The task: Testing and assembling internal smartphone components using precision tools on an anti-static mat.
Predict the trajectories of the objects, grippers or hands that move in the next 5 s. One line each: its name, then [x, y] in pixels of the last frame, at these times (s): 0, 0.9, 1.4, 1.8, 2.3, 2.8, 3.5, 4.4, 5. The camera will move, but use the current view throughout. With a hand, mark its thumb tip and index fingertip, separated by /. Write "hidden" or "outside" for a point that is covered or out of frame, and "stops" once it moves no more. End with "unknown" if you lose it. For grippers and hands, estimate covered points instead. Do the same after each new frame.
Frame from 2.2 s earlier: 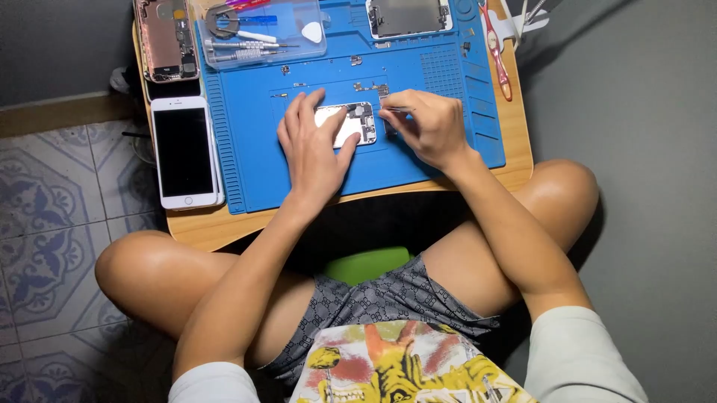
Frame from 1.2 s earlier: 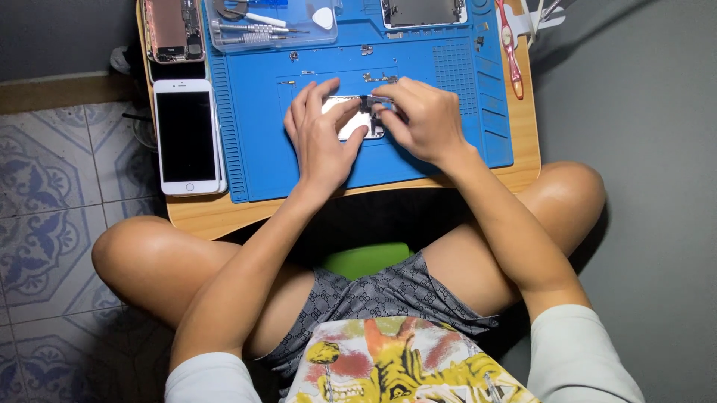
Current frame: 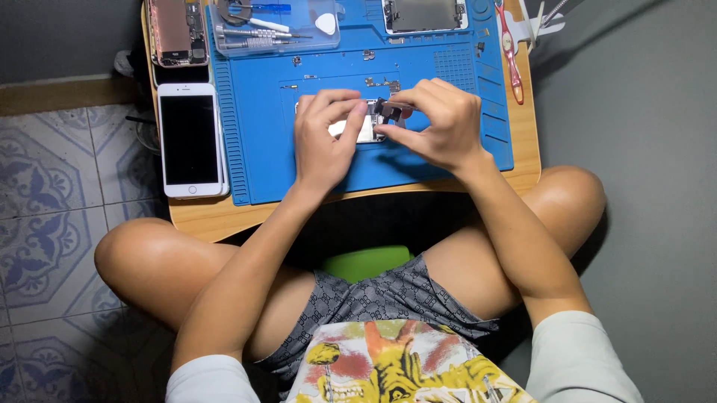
curved metal tweezers: [398, 105] [400, 144] [455, 64] [446, 55] [443, 50] [442, 51] [441, 50] [492, 57] [437, 110]
small black speaker module: [389, 112] [380, 140] [434, 74] [425, 70] [421, 65] [420, 67] stops
left hand: [365, 105]/[368, 107] [373, 137]/[371, 138] [371, 122]/[365, 106] [364, 127]/[360, 112] [363, 128]/[362, 113] [364, 130]/[362, 115] [366, 129]/[364, 114] [379, 139]/[367, 113] [378, 138]/[368, 116]
right hand: [375, 123]/[391, 104] [383, 142]/[381, 134] [441, 88]/[454, 66] [431, 78]/[437, 56] [428, 78]/[431, 48] [429, 80]/[432, 52] [430, 80]/[430, 47] [472, 58]/[475, 56] [423, 132]/[416, 95]

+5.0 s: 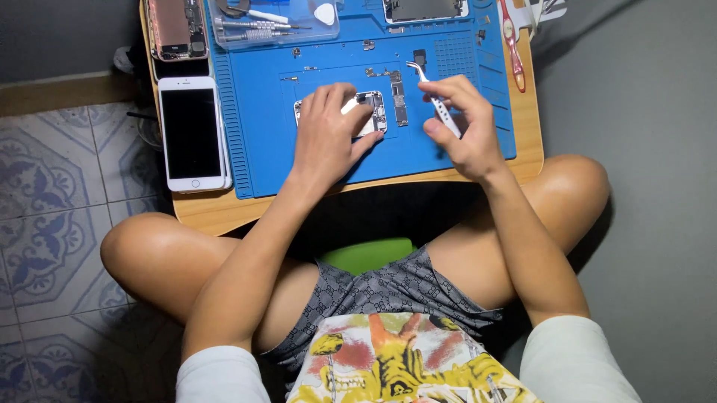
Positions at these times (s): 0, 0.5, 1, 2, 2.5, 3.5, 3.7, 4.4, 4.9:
curved metal tweezers: [439, 105] [400, 122] [398, 121] [392, 120] [394, 119] [366, 62] [366, 61] [493, 59] [486, 63]
right hand: [426, 127]/[419, 89] [405, 126]/[397, 119] [402, 125]/[394, 118] [399, 126]/[391, 120] [400, 128]/[391, 123] [358, 55]/[356, 44] [357, 54]/[356, 44] [492, 53]/[493, 51] [485, 57]/[486, 52]

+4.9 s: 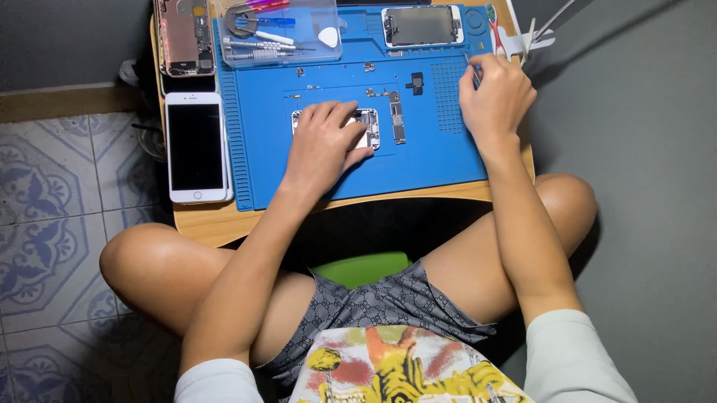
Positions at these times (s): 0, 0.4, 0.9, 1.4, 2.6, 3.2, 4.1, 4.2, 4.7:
blue-handled screwdriver: [272, 21] [272, 21] [272, 21] [272, 21] [406, 103] [394, 102] [384, 109] stops
right hand: [475, 68]/[476, 63] [469, 75]/[470, 67] [434, 46]/[431, 41] [291, 24]/[292, 7] [399, 102]/[404, 91] [386, 110]/[400, 88] [379, 114]/[387, 94] [376, 114]/[385, 97] [376, 111]/[381, 106]

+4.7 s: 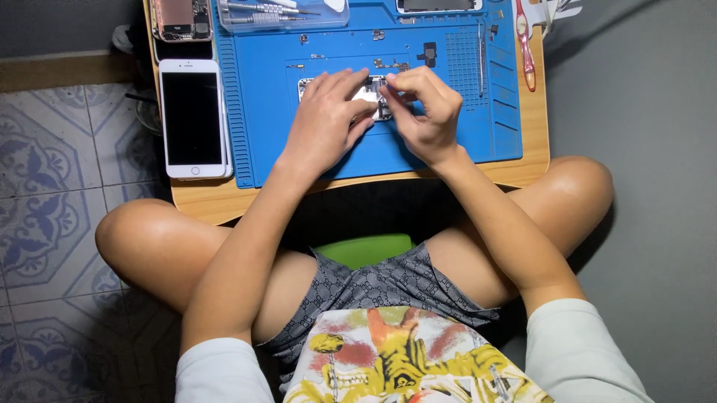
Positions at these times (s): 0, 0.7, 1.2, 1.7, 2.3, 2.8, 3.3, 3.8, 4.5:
blue-handled screwdriver: [385, 87] [387, 85] [387, 82] [385, 82] [385, 80] [386, 80] [413, 73] [393, 76] [390, 77]
right hand: [382, 90]/[387, 84] [383, 87]/[383, 72] [388, 83]/[384, 64] [382, 83]/[381, 65] [380, 85]/[379, 64] [382, 87]/[382, 60] [402, 82]/[421, 45] [386, 84]/[392, 57] [384, 87]/[388, 62]

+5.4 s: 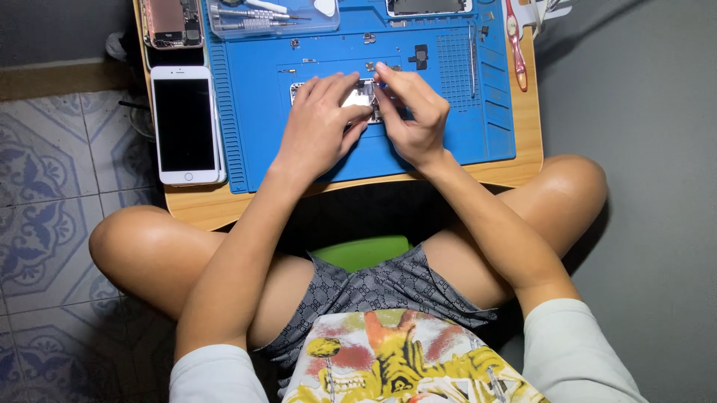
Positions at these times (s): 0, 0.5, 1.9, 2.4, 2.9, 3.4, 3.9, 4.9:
curved metal tweezers: [473, 63] [473, 63] [473, 63] [473, 63] [473, 63] [473, 63] [473, 60] [488, 79]
blue-handled screwdriver: [379, 81] [390, 76] [429, 44] outside outside outside stops
left hand: [362, 124]/[365, 112] [363, 125]/[367, 112] [369, 115]/[370, 116] [363, 112]/[367, 112] [367, 112]/[369, 113] [368, 113]/[367, 117] [370, 111]/[369, 109] [378, 111]/[370, 113]
right hand: [376, 91]/[377, 64] [384, 88]/[391, 59] [419, 45]/[430, 36] [302, 0]/outside outside [470, 36]/[477, 35] [474, 57]/[482, 66] [469, 87]/[470, 75]

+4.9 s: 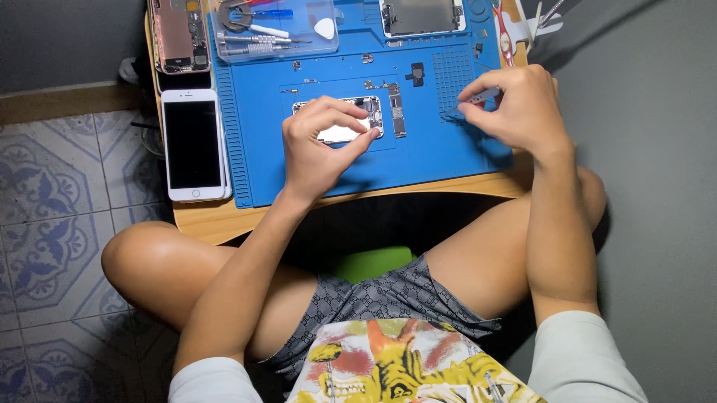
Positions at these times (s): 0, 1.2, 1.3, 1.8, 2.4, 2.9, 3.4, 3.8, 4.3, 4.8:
curved metal tweezers: [482, 97] [430, 105] [430, 106] [426, 110] [429, 101] [449, 73] [478, 58] [496, 68] [464, 93] [457, 94]
left hand: [374, 131]/[366, 134] [380, 140]/[377, 143] [380, 139]/[378, 142] [379, 141]/[378, 144] [372, 128]/[368, 129] [358, 124]/[356, 123] [346, 134]/[338, 103] [344, 140]/[336, 103] stops
right hand: [464, 105]/[465, 93] [399, 118]/[399, 118] [400, 120]/[398, 120] [396, 122]/[395, 121] [398, 114]/[399, 107] [419, 81]/[420, 77] [458, 54]/[454, 48] [481, 59]/[477, 50] [455, 107]/[459, 73] [474, 165]/[473, 165]

